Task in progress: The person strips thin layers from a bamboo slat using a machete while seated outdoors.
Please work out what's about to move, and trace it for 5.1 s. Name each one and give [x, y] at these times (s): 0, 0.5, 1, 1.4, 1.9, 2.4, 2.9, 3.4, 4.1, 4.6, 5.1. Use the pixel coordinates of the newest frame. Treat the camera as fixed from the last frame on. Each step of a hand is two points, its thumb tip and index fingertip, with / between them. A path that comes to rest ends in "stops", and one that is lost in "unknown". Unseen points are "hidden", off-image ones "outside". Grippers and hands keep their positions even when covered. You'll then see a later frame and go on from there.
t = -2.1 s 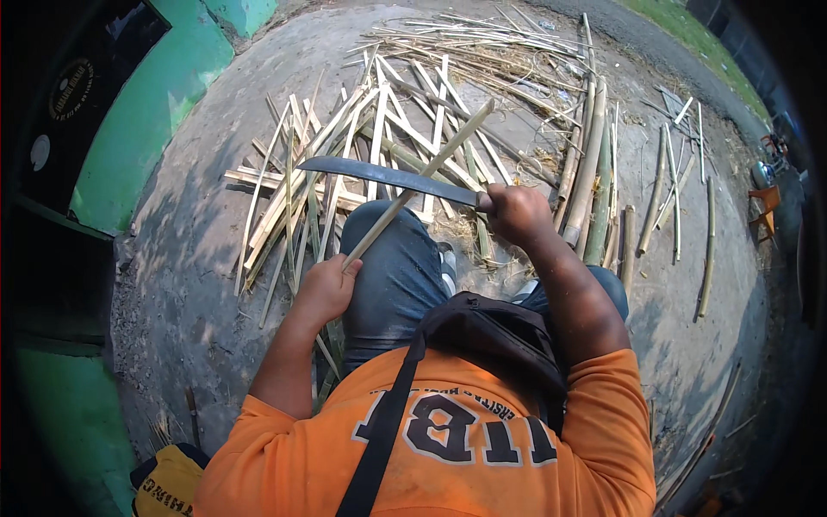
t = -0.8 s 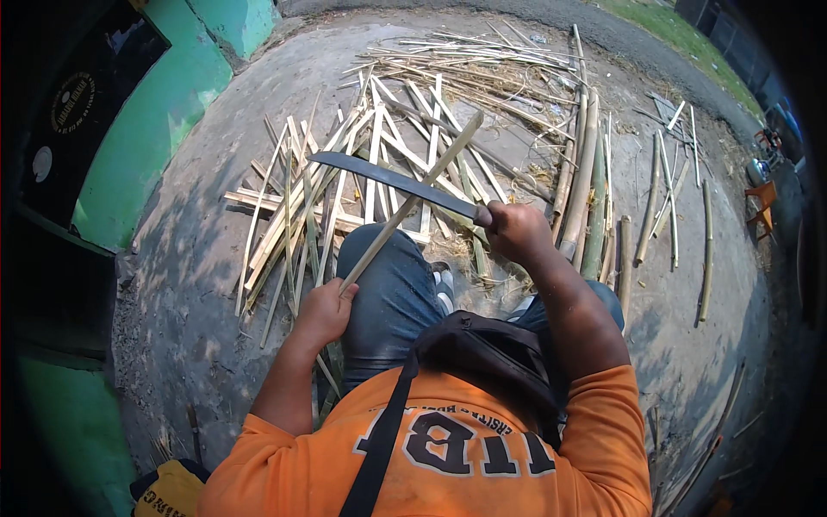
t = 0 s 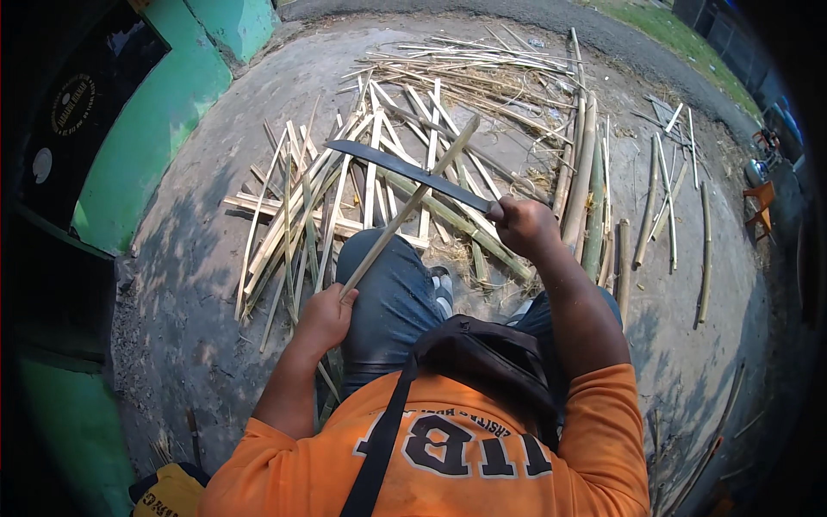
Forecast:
machete: [424, 177] [430, 175] [435, 172] [443, 208] [493, 106] [439, 172] [444, 171] [447, 170] [425, 198] [439, 177] [460, 159]
long bamboo slat: [404, 212] [408, 213] [414, 212] [422, 233] [427, 215] [416, 210] [415, 213] [414, 213] [417, 211] stops
right hand: [495, 207]/[505, 212] [504, 209]/[513, 213] [508, 206]/[517, 215] [532, 243]/[546, 247] [522, 203]/[536, 208] [515, 208]/[522, 213] [513, 205]/[524, 212] [515, 201]/[526, 208] [509, 217]/[520, 221] [515, 209]/[525, 213] [525, 200]/[531, 204]

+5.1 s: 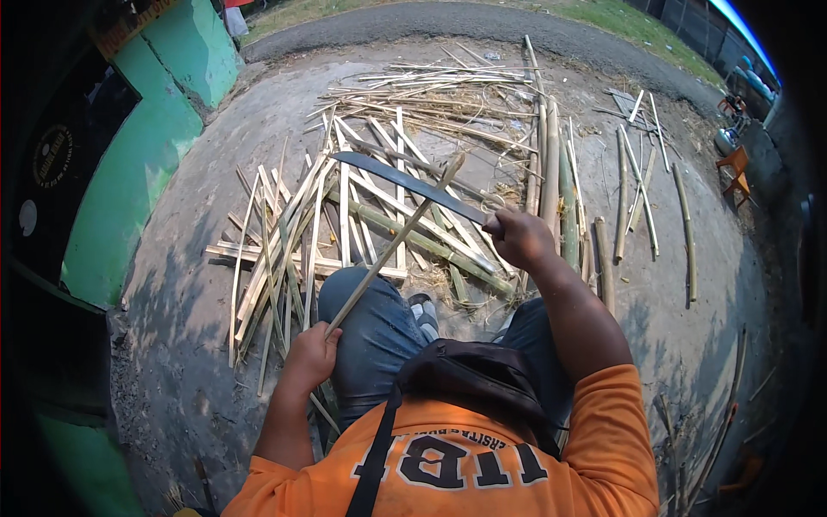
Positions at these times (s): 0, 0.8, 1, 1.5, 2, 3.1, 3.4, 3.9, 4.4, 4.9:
machete: [423, 189] [390, 265] [441, 165] [409, 204] [388, 250] [412, 205] [444, 157] [455, 160] [447, 156] [455, 179]
right hand: [491, 219]/[498, 222] [475, 245]/[484, 243] [504, 205]/[508, 205] [491, 219]/[497, 220] [477, 240]/[487, 240] [492, 227]/[497, 229] [506, 204]/[511, 206] [495, 228]/[498, 226] [509, 201]/[507, 202] [489, 234]/[501, 231]

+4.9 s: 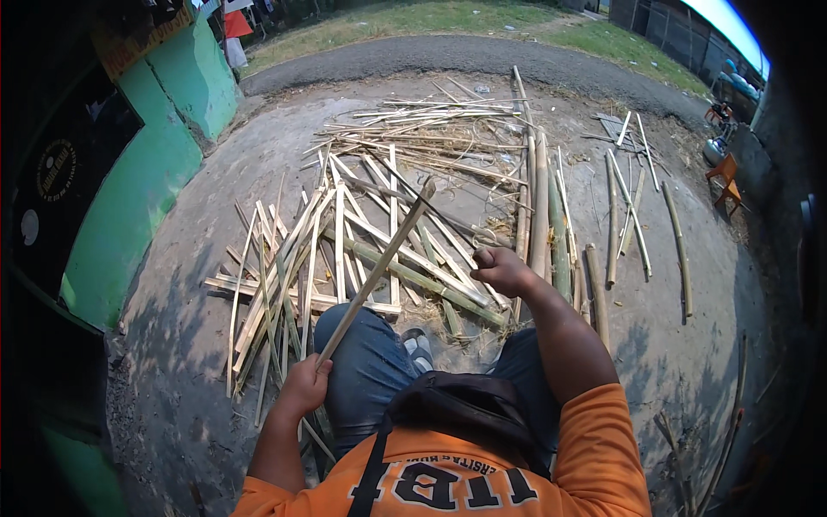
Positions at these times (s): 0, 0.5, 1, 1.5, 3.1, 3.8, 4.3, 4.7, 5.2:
machete: [442, 220] [436, 204] [429, 208] [436, 201] [435, 209] [393, 270] [390, 246] [391, 242] [397, 241]
left hand: [331, 359]/[322, 369] [332, 359]/[324, 367] [332, 360]/[325, 368] [332, 361]/[325, 367] [328, 361]/[324, 369] [339, 357]/[342, 371] stops
right hand: [476, 272]/[487, 268] [492, 246]/[495, 248] [489, 246]/[491, 247] [493, 240]/[495, 243] [499, 253]/[504, 253] [471, 271]/[478, 273] [464, 262]/[472, 264] [466, 258]/[475, 263] [473, 258]/[478, 260]

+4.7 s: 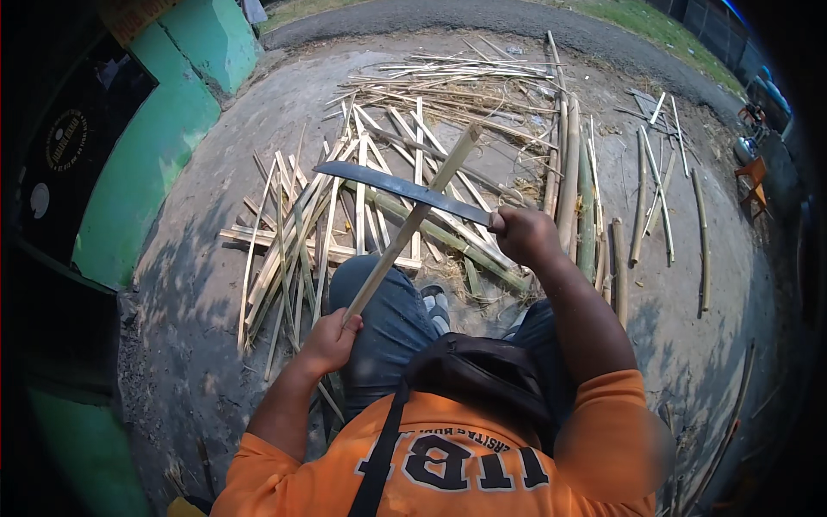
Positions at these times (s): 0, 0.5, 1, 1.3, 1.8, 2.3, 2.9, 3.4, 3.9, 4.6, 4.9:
machete: [419, 193] [425, 193] [434, 195] [396, 238] [433, 180] [435, 191] [437, 185] [438, 172] [447, 172] [408, 228] [462, 159]
right hand: [496, 217]/[506, 223] [504, 217]/[508, 220] [508, 216]/[515, 223] [485, 245]/[494, 245] [508, 218]/[518, 222] [512, 219]/[524, 223] [510, 209]/[518, 216] [513, 207]/[523, 212] [512, 206]/[518, 211] [500, 231]/[507, 233] [524, 206]/[525, 208]

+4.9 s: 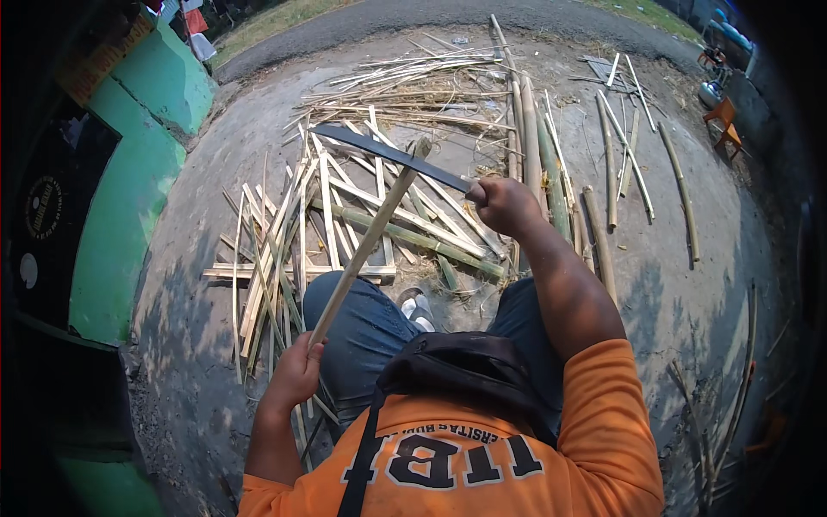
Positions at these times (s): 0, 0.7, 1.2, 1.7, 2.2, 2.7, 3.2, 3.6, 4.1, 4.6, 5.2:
machete: [404, 159] [363, 210] [403, 162] [453, 130] [431, 96] [375, 108] [382, 105] [422, 110] [422, 125] [436, 137] [432, 136]
long bamboo slat: [367, 246] [363, 238] [362, 247] [362, 230] [337, 221] [403, 220] [412, 213] [401, 232] [395, 248] [389, 262] [395, 255]
left hand: [322, 340]/[324, 339] [320, 340]/[324, 337] [315, 346]/[319, 343] [313, 352]/[317, 350] [306, 343]/[317, 342] [353, 305]/[345, 287] [371, 295]/[361, 269] [330, 364]/[293, 328] [324, 397]/[312, 385] [325, 406]/[317, 397] [329, 411]/[322, 413]
right hand: [475, 192]/[478, 194] [454, 215]/[460, 215] [482, 195]/[483, 199] [510, 184]/[504, 180] [480, 179]/[489, 176] [422, 218]/[430, 217] [408, 225]/[397, 216] [419, 199]/[409, 198] [421, 206]/[410, 201] [432, 212]/[417, 200] [429, 215]/[418, 196]

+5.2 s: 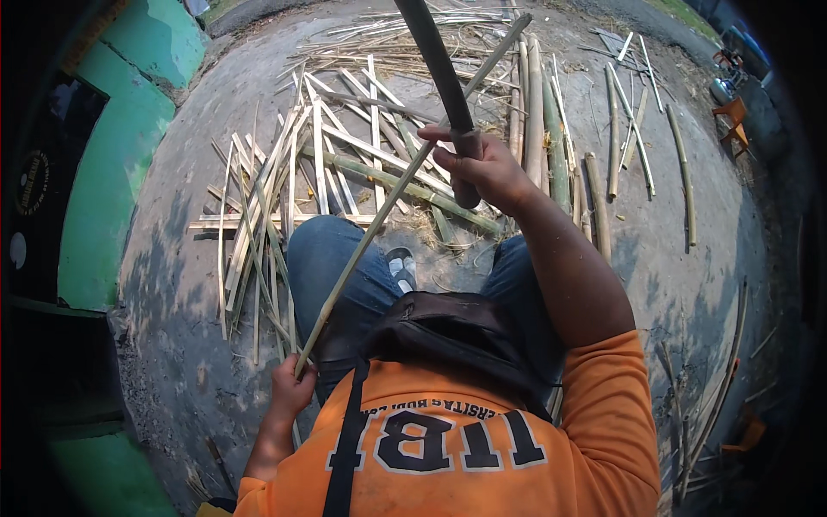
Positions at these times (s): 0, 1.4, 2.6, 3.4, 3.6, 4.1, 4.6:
machete: [443, 72] [338, 201] [325, 210] [326, 196] [336, 198] [336, 190] [331, 195]
long bamboo slat: [393, 198] [356, 196] [349, 196] [346, 188] [354, 187] [351, 184] [356, 177]
left hand: [315, 365]/[308, 368] [317, 354]/[318, 367] [306, 342]/[320, 370] [311, 341]/[320, 367] [312, 340]/[320, 364] [310, 339]/[320, 363] [312, 338]/[322, 357]
right hand: [435, 153]/[423, 135] [428, 198]/[435, 200] [414, 192]/[422, 193] [411, 190]/[421, 190] [422, 183]/[430, 183] stops

